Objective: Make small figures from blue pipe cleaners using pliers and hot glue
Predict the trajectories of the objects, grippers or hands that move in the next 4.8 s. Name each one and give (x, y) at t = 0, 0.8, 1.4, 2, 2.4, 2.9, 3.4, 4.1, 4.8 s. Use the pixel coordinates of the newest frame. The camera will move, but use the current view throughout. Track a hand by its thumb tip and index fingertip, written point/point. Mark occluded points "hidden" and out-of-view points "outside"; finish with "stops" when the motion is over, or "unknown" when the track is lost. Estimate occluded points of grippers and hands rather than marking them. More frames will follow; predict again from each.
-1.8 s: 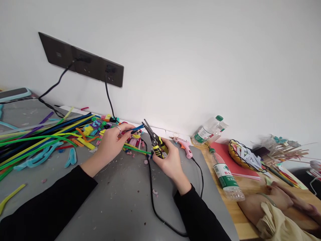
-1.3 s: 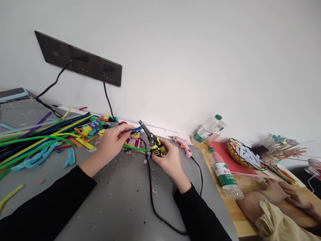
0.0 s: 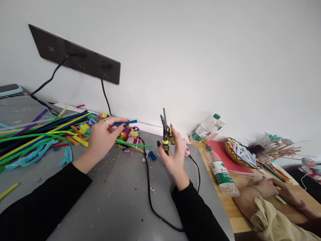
black and yellow pliers: (166, 134) (133, 169) stops
short blue pipe cleaner: (127, 123) (136, 132) (143, 140) (151, 136) (180, 128) (149, 139) (145, 144) stops
right hand: (160, 145)/(167, 127) (139, 157)/(138, 150) (153, 145)/(148, 143) (157, 141)/(154, 139) (179, 134)/(180, 132) (154, 142)/(153, 141) (149, 146)/(145, 144) (150, 147)/(144, 146) (149, 148)/(143, 147)

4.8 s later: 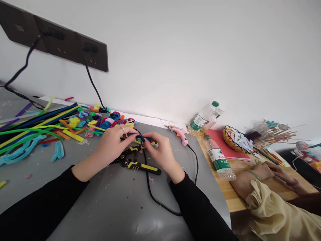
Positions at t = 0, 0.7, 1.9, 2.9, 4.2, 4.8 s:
short blue pipe cleaner: (140, 137) (142, 137) (143, 138) (131, 125) (142, 145) (145, 139)
pink hot glue gun: (180, 134) (180, 134) (180, 134) (183, 128) (159, 129) (162, 124)
left hand: (138, 132)/(137, 135) (140, 135)/(142, 137) (144, 136)/(142, 135) (131, 123)/(131, 124) (145, 141)/(139, 146) (148, 141)/(148, 135)
right hand: (145, 139)/(140, 139) (148, 138)/(148, 143) (145, 139)/(143, 134) (180, 132)/(185, 130) (145, 141)/(152, 140) (149, 135)/(155, 135)

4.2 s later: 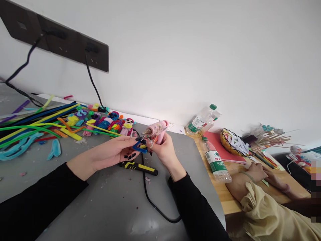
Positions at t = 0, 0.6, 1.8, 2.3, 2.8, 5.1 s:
short blue pipe cleaner: (139, 145) (143, 139) (132, 128) (132, 132) (129, 131) (129, 130)
pink hot glue gun: (157, 129) (160, 125) (169, 126) (159, 128) stops
left hand: (143, 141)/(137, 146) (146, 141)/(146, 135) (130, 128)/(126, 130) (133, 133)/(127, 134) (126, 133)/(127, 131) (124, 133)/(127, 132)
right hand: (142, 141)/(150, 140) (147, 135)/(153, 136) (163, 133)/(171, 137) (160, 137)/(162, 135) (159, 136)/(160, 131) (160, 133)/(161, 131)

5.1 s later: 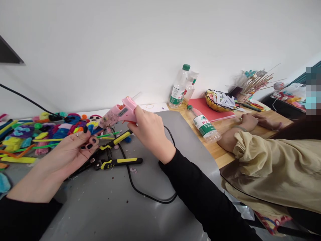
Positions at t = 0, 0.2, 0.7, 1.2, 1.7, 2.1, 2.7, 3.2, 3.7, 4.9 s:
short blue pipe cleaner: (92, 129) (93, 129) (94, 129) (92, 129) (91, 128) (88, 128) (94, 129) (102, 132) (100, 133) (102, 135)
pink hot glue gun: (121, 112) (122, 112) (124, 111) (126, 111) (127, 110) (153, 110) (157, 117) stops
left hand: (90, 134)/(86, 132) (88, 135)/(84, 133) (90, 134)/(82, 135) (89, 133)/(82, 133) (90, 132)/(80, 134) (90, 131)/(80, 133) (97, 132)/(90, 136) (103, 136)/(104, 131) (97, 136)/(100, 131) (92, 133)/(98, 135)
right hand: (132, 119)/(134, 116) (133, 119)/(134, 116) (136, 119)/(137, 115) (138, 117)/(139, 115) (140, 118)/(140, 115) (155, 117)/(155, 112) (124, 117)/(132, 108) (94, 140)/(103, 132) (102, 140)/(98, 134) (108, 135)/(107, 138)

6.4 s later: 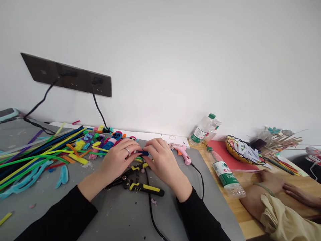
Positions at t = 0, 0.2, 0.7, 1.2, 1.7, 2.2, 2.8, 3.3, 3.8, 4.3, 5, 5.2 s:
short blue pipe cleaner: (143, 153) (144, 141) (141, 149) stops
left hand: (140, 149)/(143, 151) (140, 140)/(143, 142) (138, 148)/(142, 148) (139, 149)/(142, 148) (137, 149)/(141, 149) (136, 149)/(141, 151) (137, 148)/(141, 150) stops
right hand: (145, 154)/(141, 152) (146, 144)/(143, 144) (147, 148)/(142, 151) (146, 149)/(142, 152) (145, 149)/(142, 153) (145, 149)/(143, 153) (145, 149)/(141, 148) stops

